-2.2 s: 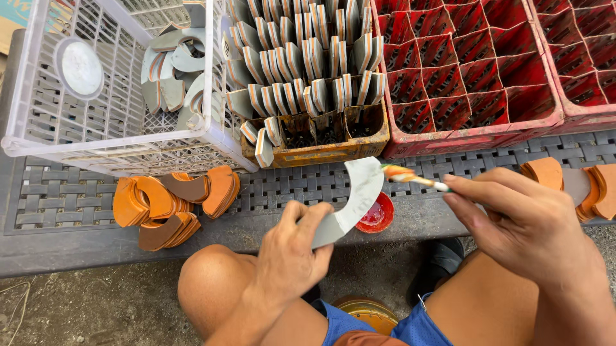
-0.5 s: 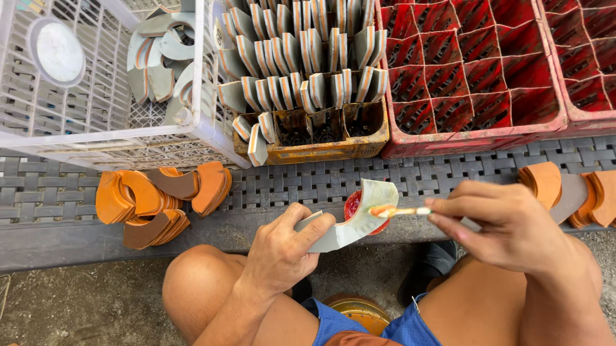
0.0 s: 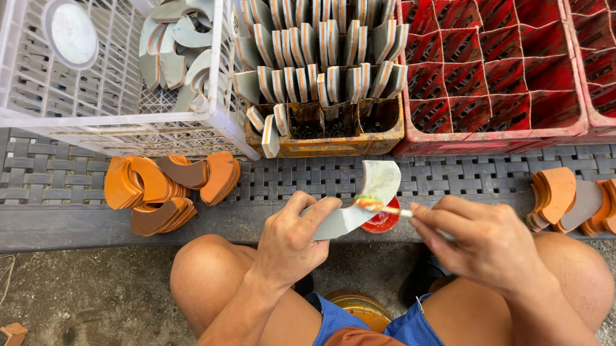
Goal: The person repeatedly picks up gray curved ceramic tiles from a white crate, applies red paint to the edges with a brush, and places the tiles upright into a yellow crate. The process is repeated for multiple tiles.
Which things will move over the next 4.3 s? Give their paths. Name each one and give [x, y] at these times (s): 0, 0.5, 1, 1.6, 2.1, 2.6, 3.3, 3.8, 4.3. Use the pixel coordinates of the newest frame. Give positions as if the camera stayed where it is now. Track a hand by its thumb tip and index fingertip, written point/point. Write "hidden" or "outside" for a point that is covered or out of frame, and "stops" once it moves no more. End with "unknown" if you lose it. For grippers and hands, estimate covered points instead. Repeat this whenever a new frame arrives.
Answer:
green and white toothbrush: [406, 212] [394, 228] [401, 220] [418, 223] [416, 209] [415, 199] [431, 213] [489, 155] [482, 162]
gray curved tile: [364, 208] [361, 203] [364, 204] [358, 202] [354, 202] [360, 211] [362, 211] [247, 170] [298, 129]
left hand: [321, 231]/[335, 202] [319, 229]/[333, 199] [318, 229]/[333, 200] [315, 226]/[327, 199] [309, 226]/[323, 202] [315, 230]/[329, 209] [313, 231]/[329, 209] [260, 215]/[243, 204] [304, 157]/[286, 151]
right hand: [421, 227]/[418, 212] [411, 238]/[406, 224] [411, 231]/[409, 218] [425, 233]/[418, 219] [428, 217]/[427, 199] [428, 208]/[429, 197] [445, 213]/[443, 197] [495, 166]/[503, 151] [486, 175]/[493, 160]

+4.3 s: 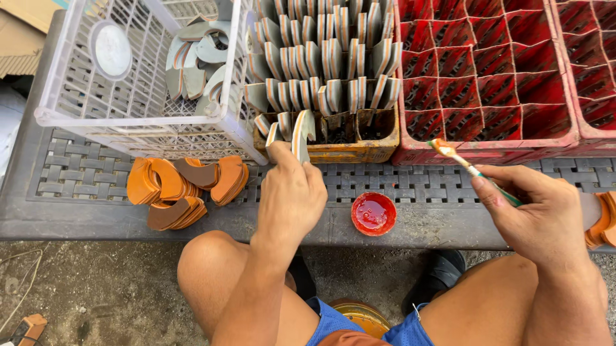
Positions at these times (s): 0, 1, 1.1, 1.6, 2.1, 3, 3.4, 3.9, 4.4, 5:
green and white toothbrush: [473, 170] [466, 179] [465, 181] [459, 185] [453, 189] [445, 191] [450, 201] [442, 200] [396, 214] [389, 225]
gray curved tile: [302, 136] [306, 140] [311, 143] [312, 139] [316, 133] stops
gray curved tile: hidden hidden hidden hidden hidden hidden hidden [218, 63] [46, 129] [272, 204]
left hand: [305, 160]/[289, 154] [314, 162]/[303, 132] [318, 165]/[309, 135] [323, 154]/[311, 127] [329, 143]/[316, 118] [186, 79]/[176, 57] [214, 113]/[199, 113] [215, 85]/[201, 81] [135, 163]/[110, 149] [286, 238]/[290, 235]
right hand: [476, 182]/[483, 169] [475, 193]/[475, 178] [474, 194]/[474, 178] [468, 199]/[467, 185] [464, 201]/[461, 186] [450, 200]/[449, 186] [455, 207]/[458, 198] [447, 209]/[449, 197] [406, 228]/[408, 216] [401, 239]/[401, 235]

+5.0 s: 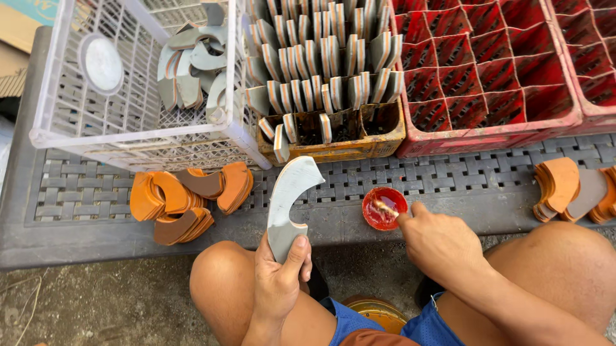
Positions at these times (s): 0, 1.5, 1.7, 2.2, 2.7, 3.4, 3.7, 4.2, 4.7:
green and white toothbrush: [401, 216] [386, 197] [365, 225] [381, 188] [379, 191] [387, 183] [365, 213] [379, 229] [394, 187]
gray curved tile: [283, 204] [332, 214] [333, 211] [320, 205] [321, 205] [321, 212] [329, 212] [336, 215] [330, 210]
left hand: [301, 238]/[304, 234] [340, 246]/[343, 239] [341, 245]/[342, 239] [333, 243]/[334, 237] [335, 244]/[336, 238] [337, 251]/[337, 243] stops
right hand: [415, 229]/[414, 225] [400, 225]/[389, 203] [386, 234]/[371, 210] [390, 216]/[385, 191] [379, 221]/[380, 198] [387, 208]/[390, 186] [380, 233]/[372, 210] [400, 241]/[382, 219] [397, 218]/[391, 192]

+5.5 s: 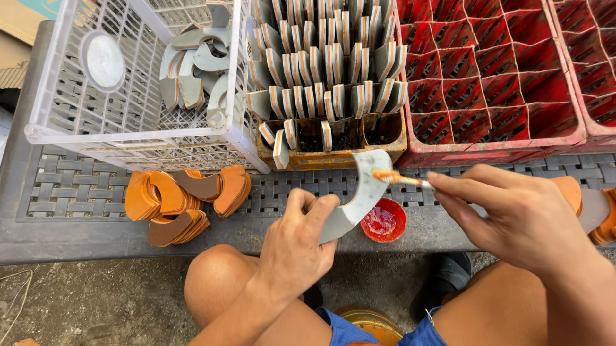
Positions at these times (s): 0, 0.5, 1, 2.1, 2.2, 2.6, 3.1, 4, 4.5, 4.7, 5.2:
green and white toothbrush: [424, 184] [436, 170] [428, 211] [450, 178] [438, 204] [410, 207] [396, 227] [396, 223] [411, 198] [396, 210] [444, 164]
gray curved tile: [360, 203] [359, 203] [371, 221] [368, 222] [366, 221] [359, 211] [359, 206] [364, 208] [356, 206] [352, 205] [363, 217]
left hand: [331, 232]/[333, 201] [328, 227]/[333, 201] [326, 240]/[344, 215] [324, 240]/[340, 216] [324, 239]/[340, 215] [324, 236]/[336, 208] [326, 232]/[335, 205] [323, 235]/[334, 202] [321, 232]/[326, 199] [321, 233]/[322, 197] [318, 241]/[328, 206]
right hand: [446, 200]/[438, 179] [441, 193]/[434, 172] [446, 215]/[436, 193] [453, 199]/[449, 180] [451, 207]/[444, 187] [427, 225]/[420, 205] [412, 238]/[402, 219] [402, 236]/[396, 217] [412, 221]/[411, 204] [408, 218]/[406, 201] [440, 186]/[440, 167]

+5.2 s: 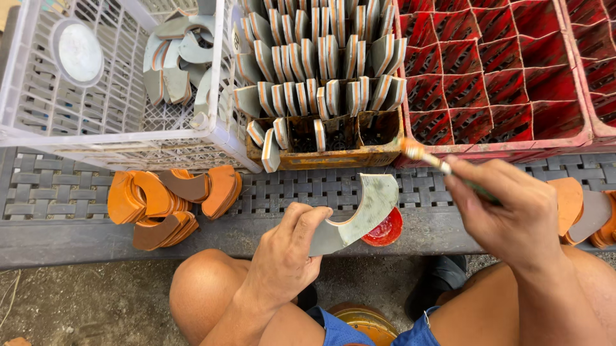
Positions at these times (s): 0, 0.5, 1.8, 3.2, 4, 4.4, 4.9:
green and white toothbrush: [445, 167] [479, 161] [457, 179] [447, 186] [442, 195] [441, 199] [433, 196]
gray curved tile: [361, 220] [277, 198] [284, 136] hidden hidden hidden hidden
left hand: [315, 245]/[325, 209] [281, 234]/[266, 216] [297, 177]/[302, 135] [292, 126]/[298, 113] [284, 131]/[301, 111] [284, 139]/[298, 106] [314, 129]/[319, 122]
right hand: [441, 189]/[441, 169] [482, 170]/[490, 153] [465, 192]/[469, 173] [456, 201]/[457, 181] [446, 210]/[448, 189] [451, 215]/[447, 193] [443, 210]/[442, 190]

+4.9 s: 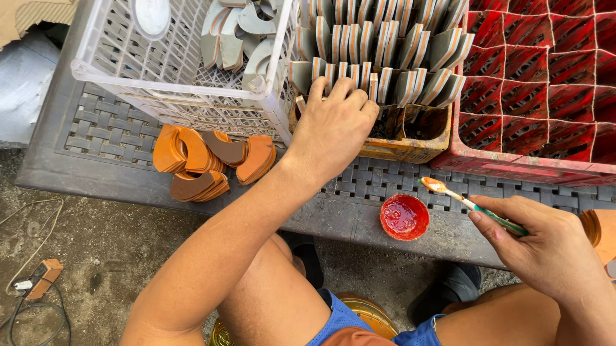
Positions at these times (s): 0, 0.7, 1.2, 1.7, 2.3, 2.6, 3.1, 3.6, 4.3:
green and white toothbrush: [468, 203] [477, 202] [470, 210] [455, 205] [431, 235] [430, 244] [424, 260] [482, 257] [411, 217]
gray curved tile: hidden hidden hidden outside [326, 214] [308, 190] [327, 200] [333, 191] [371, 206]
left hand: [358, 115]/[363, 109] [239, 46]/[239, 20] [274, 97]/[258, 98] outside [327, 239]/[333, 207] [306, 208]/[312, 189] [328, 216]/[334, 192] [334, 211]/[339, 206] [377, 233]/[376, 222]
right hand: [476, 219]/[478, 198] [480, 212]/[482, 194] [473, 220]/[478, 206] [463, 221]/[463, 202] [449, 247]/[443, 240] [442, 252]/[440, 246] [431, 273]/[429, 254] [509, 271]/[479, 262] [427, 234]/[419, 211]

